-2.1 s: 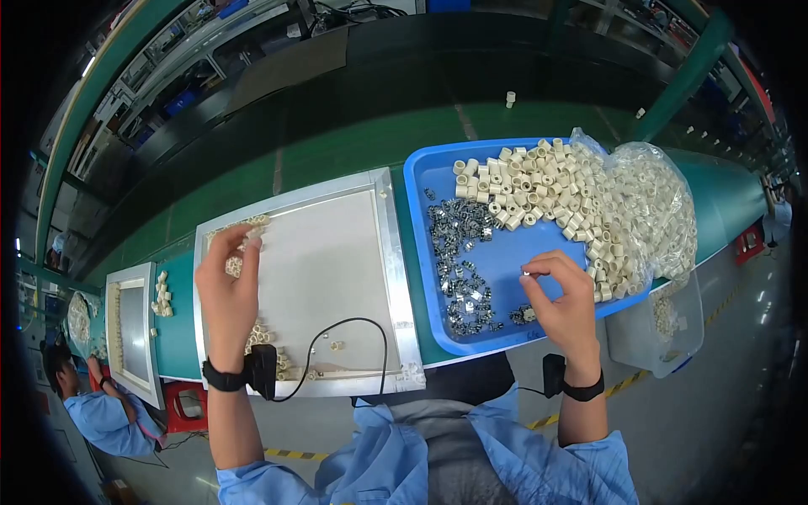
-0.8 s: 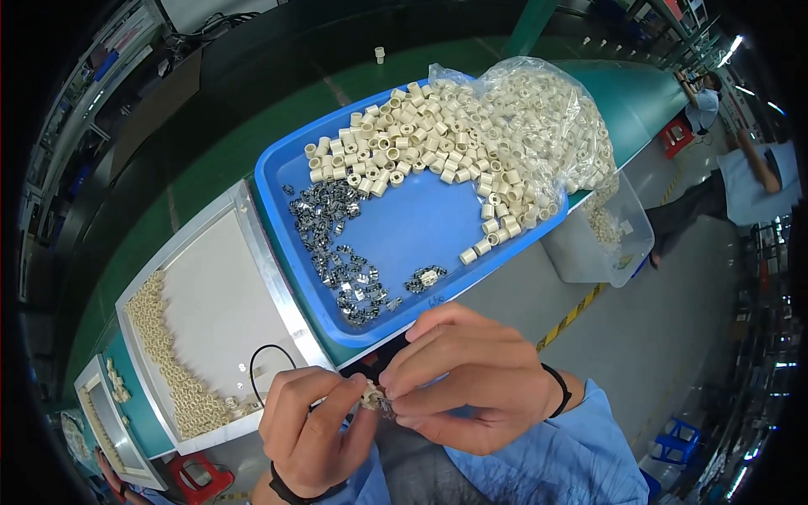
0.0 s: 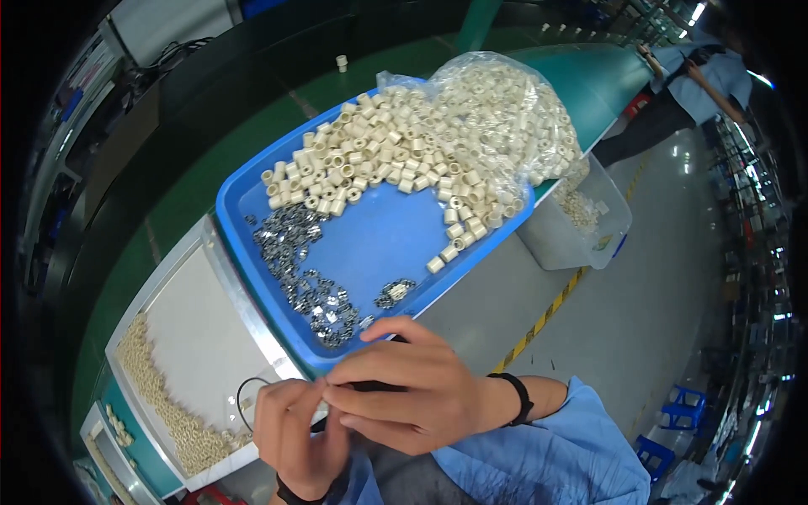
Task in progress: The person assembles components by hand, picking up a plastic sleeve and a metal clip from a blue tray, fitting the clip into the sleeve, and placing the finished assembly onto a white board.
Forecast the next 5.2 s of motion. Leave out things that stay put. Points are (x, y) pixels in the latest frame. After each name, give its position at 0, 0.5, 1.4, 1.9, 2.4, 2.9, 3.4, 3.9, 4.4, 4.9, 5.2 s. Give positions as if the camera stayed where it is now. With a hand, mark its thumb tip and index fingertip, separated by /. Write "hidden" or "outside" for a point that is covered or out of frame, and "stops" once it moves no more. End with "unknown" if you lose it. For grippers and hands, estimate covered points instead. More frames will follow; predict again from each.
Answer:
cream plastic sleeve: hidden (415, 192) (362, 350) (399, 476) (366, 433) (339, 372) (252, 142) (271, 98) (251, 114) (278, 91) (278, 91)
small cream plastic core: (342, 391) (339, 374) outside (380, 490) (312, 371) (266, 237) (251, 146) (257, 132) (264, 117) (271, 102) (271, 102)
metal clip: (349, 391) (343, 374) outside (381, 472) hidden hidden hidden hidden hidden hidden hidden
left hand: (329, 398)/(321, 381) (349, 380)/(336, 362) outside (375, 470)/(368, 473) (349, 435)/(340, 429) (334, 380)/(326, 367) (264, 157)/(253, 157) (274, 109)/(267, 109) (250, 119)/(247, 118) (183, 210)/(183, 207) (132, 467)/(130, 456)
right hand: (357, 407)/(343, 391) (423, 199)/(418, 185) (372, 365)/(361, 347) (405, 483)/(395, 471) (375, 446)/(367, 431) (342, 385)/(339, 358) (389, 308)/(379, 263) (442, 271)/(436, 235) (378, 268)/(379, 246) (316, 323)/(307, 310) (347, 290)/(341, 282)

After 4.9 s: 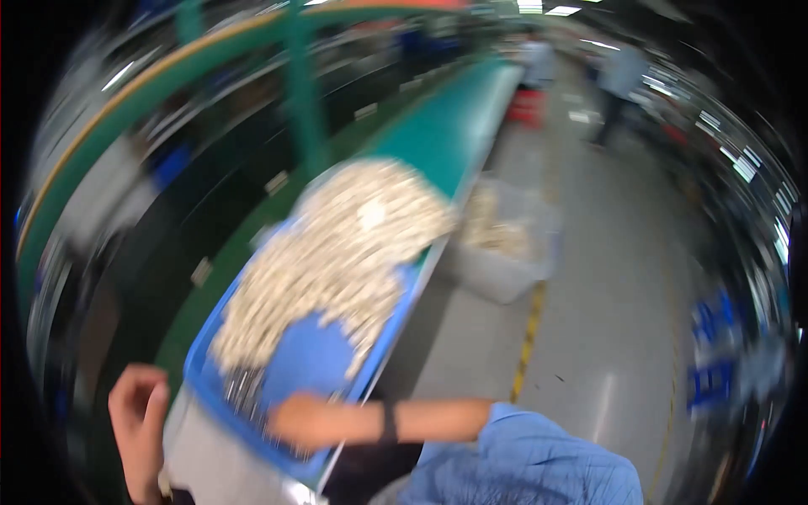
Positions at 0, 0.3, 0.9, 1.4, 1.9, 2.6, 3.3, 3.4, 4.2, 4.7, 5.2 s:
small cream plastic core: hidden hidden hidden hidden hidden (313, 498) outside outside outside outside (358, 483)
metal clip: hidden hidden hidden (301, 408) (297, 466) (326, 485) outside outside outside outside (359, 480)
left hand: (171, 374)/(171, 372) outside outside outside outside/(273, 503) (312, 500)/(317, 489) outside outside outside outside/(343, 502) (360, 487)/(351, 474)
right hand: (301, 436)/(291, 428) (310, 405)/(303, 400) (320, 403)/(317, 395) (307, 410)/(304, 404) (304, 465)/(298, 459) (334, 487)/(323, 480) outside outside outside (367, 420)/(341, 407) (375, 361)/(368, 361)

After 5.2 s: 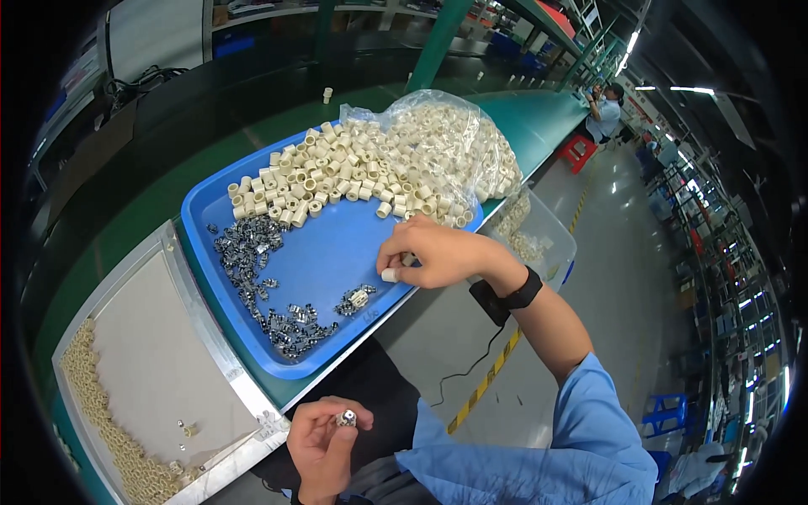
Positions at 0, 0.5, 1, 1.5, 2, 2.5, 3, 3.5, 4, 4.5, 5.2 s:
cream plastic sleeve: (390, 274) (370, 351) (397, 382) (414, 396) (402, 400) (413, 374) (307, 189) (272, 112) (275, 122) (334, 82) (334, 82)
small cream plastic core: (346, 419) (371, 369) (385, 395) (399, 402) (391, 400) (325, 274) (288, 179) (270, 123) (277, 131) (333, 91) (333, 91)
metal clip: (348, 415) (369, 366) (386, 393) (399, 401) hidden hidden hidden hidden hidden hidden hidden
left hand: (351, 424)/(338, 405) (370, 384)/(361, 356) (390, 406)/(372, 374) (396, 413)/(387, 381) (390, 412)/(387, 384) (406, 384)/(409, 347) (372, 270)/(368, 251) (272, 127)/(270, 124) (280, 124)/(267, 114) (82, 342)/(81, 334) (110, 403)/(102, 398)
right hand: (400, 276)/(389, 275) (380, 365)/(367, 346) (409, 392)/(393, 368) (426, 393)/(415, 400) (412, 401)/(405, 407) (436, 371)/(430, 374) (407, 264)/(389, 239) (390, 251)/(371, 214) (371, 302)/(364, 296) (375, 267)/(378, 264) (360, 279)/(346, 267)

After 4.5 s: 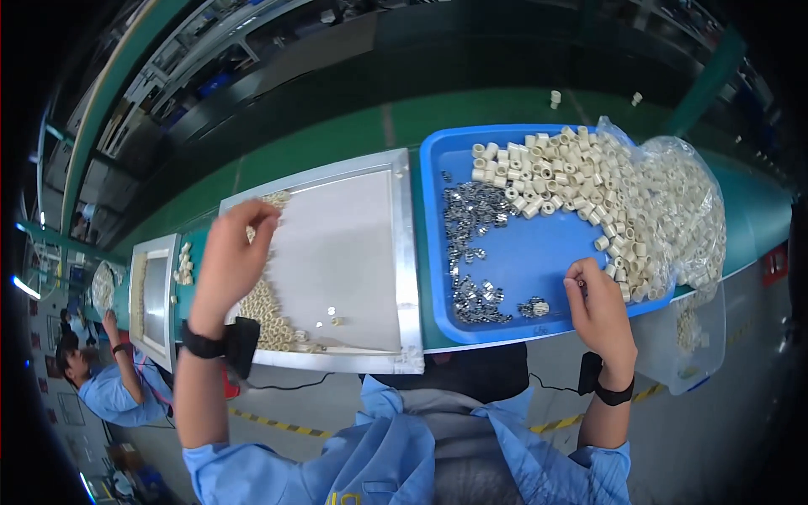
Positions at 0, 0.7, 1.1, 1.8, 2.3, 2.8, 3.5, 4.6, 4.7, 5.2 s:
cream plastic sleeve: hidden hidden hidden hidden hidden (611, 270) (561, 290) (488, 345) (489, 345) (485, 302)
small cream plastic core: hidden hidden (392, 348) (457, 386) (456, 387) (460, 352) (472, 340) (472, 345) (471, 345) hidden
metal clip: hidden hidden (500, 341) (470, 387) (465, 389) (458, 351) (477, 341) (475, 344) hidden hidden
left hand: (278, 220)/(280, 213) (271, 257)/(265, 251) (384, 351)/(381, 332) (452, 392)/(467, 369) (453, 396)/(467, 368) (453, 359)/(459, 336) (469, 351)/(481, 327) (469, 356)/(480, 328) (468, 356)/(481, 328) (477, 312)/(485, 290)
right hand: (568, 289)/(572, 289) (553, 297)/(548, 280) (508, 348)/(504, 333) (479, 395)/(482, 386) (475, 394)/(476, 381) (603, 280)/(605, 266) (565, 299)/(568, 280) (482, 356)/(493, 334) (482, 356)/(491, 334) (479, 316)/(491, 298)

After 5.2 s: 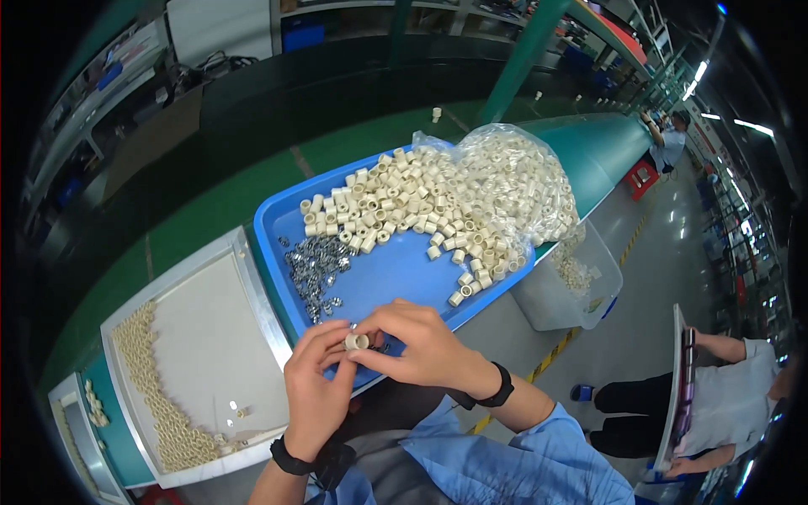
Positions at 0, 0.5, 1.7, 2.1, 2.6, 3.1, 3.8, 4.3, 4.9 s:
cream plastic sleeve: (357, 342) (332, 244) (392, 119) stops
small cream plastic core: hidden hidden hidden hidden hidden hidden (155, 385) (333, 412) (337, 409)
metal clip: hidden hidden hidden hidden hidden hidden (349, 321) (355, 410) (344, 406)
left hand: (354, 354)/(351, 331) (327, 261)/(323, 245) (298, 140)/(300, 129) (134, 365)/(133, 361) (157, 385)/(150, 384) (153, 386)/(149, 385) (168, 388)/(162, 380) (332, 414)/(321, 404) (330, 411)/(327, 397)
right hand: (356, 356)/(359, 337) (372, 294)/(378, 261) (359, 315)/(345, 302) (355, 308)/(352, 302) (374, 314)/(367, 310) (375, 315)/(368, 309) (360, 321)/(348, 313) (374, 410)/(364, 398) (365, 417)/(357, 404)

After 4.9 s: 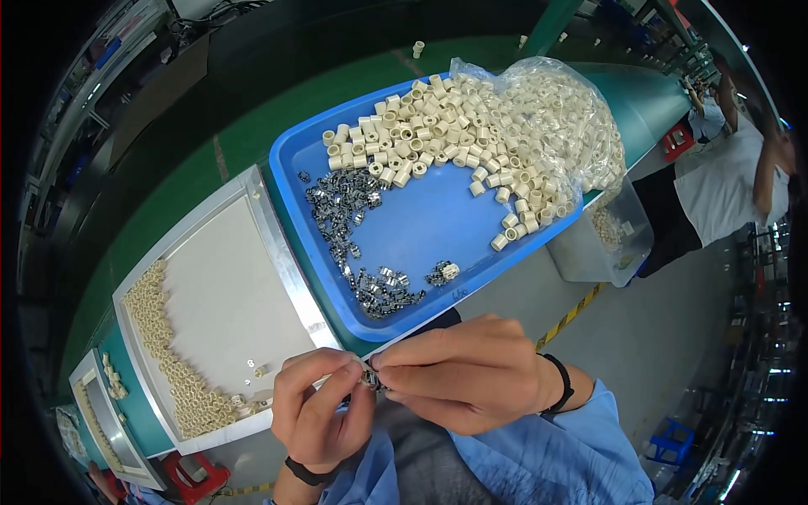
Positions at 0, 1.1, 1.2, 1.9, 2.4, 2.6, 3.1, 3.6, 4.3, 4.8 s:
cream plastic sleeve: hidden hidden hidden (404, 323) (408, 345) (402, 350) (365, 286) (345, 61) (371, 56) (371, 56)
small cream plastic core: (365, 375) (344, 328) (349, 326) (382, 343) (394, 350) (376, 276) (350, 137) (341, 69) (372, 66) (372, 66)
metal clip: (375, 376) (348, 324) (352, 324) (382, 341) hidden hidden hidden hidden hidden hidden
left hand: (357, 374)/(354, 364) (348, 336)/(340, 317) (352, 336)/(344, 316) (373, 353)/(362, 334) (379, 360)/(377, 346) (376, 361)/(375, 347) (367, 295)/(357, 272) (340, 76)/(338, 71) (342, 67)/(341, 46) (134, 362)/(134, 354)
right hand: (398, 387)/(392, 374) (422, 203)/(406, 186) (420, 194)/(406, 182) (414, 336)/(395, 312) (399, 353)/(414, 334) (393, 359)/(412, 340) (378, 302)/(401, 288) (440, 251)/(450, 246) (404, 248)/(385, 232) (385, 224)/(376, 220)

